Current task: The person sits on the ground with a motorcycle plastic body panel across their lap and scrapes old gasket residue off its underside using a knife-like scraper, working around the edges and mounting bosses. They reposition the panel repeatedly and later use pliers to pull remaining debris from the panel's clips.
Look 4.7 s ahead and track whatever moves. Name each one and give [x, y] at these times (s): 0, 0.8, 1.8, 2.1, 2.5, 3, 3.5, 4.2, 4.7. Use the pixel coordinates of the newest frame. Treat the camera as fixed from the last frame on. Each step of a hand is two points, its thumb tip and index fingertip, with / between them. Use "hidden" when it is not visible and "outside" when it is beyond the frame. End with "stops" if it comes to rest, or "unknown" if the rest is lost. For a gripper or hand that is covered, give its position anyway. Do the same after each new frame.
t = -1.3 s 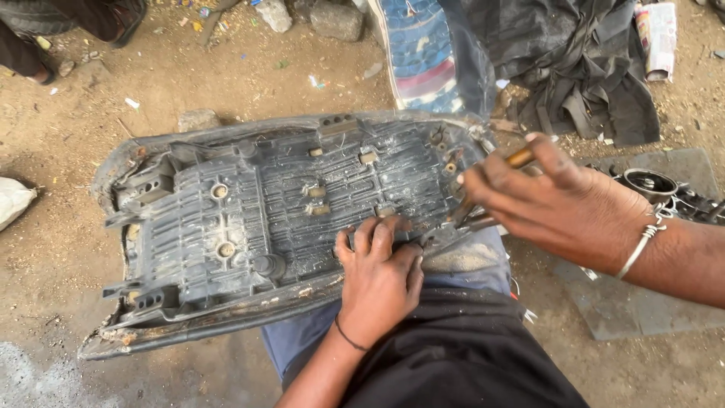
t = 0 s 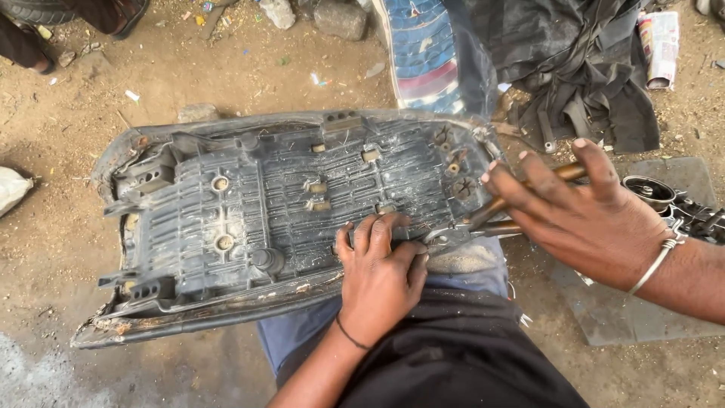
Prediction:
motorcycle seat with gray ribbed plastic base: [292, 218] [292, 221] [294, 222] [300, 224] [314, 224] [329, 227] [318, 231] stops
metal pliers with amber handles: [485, 219] [494, 228] [480, 266] [513, 221] [642, 215] [573, 251] [572, 250] [543, 266] [588, 245]
left hand: [423, 262]/[420, 251] [422, 259]/[421, 252] [420, 264]/[417, 259] [422, 267]/[417, 261] [431, 284]/[414, 275] [395, 325]/[382, 313] [390, 331]/[376, 317] [392, 319]/[377, 309] [395, 313]/[377, 307]
right hand: [545, 220]/[526, 189] [566, 228]/[567, 209] [496, 291]/[495, 278] [473, 267]/[463, 247] [576, 245]/[599, 202] [595, 291]/[581, 260] [654, 268]/[604, 250] [545, 308]/[548, 310] [580, 280]/[579, 245]

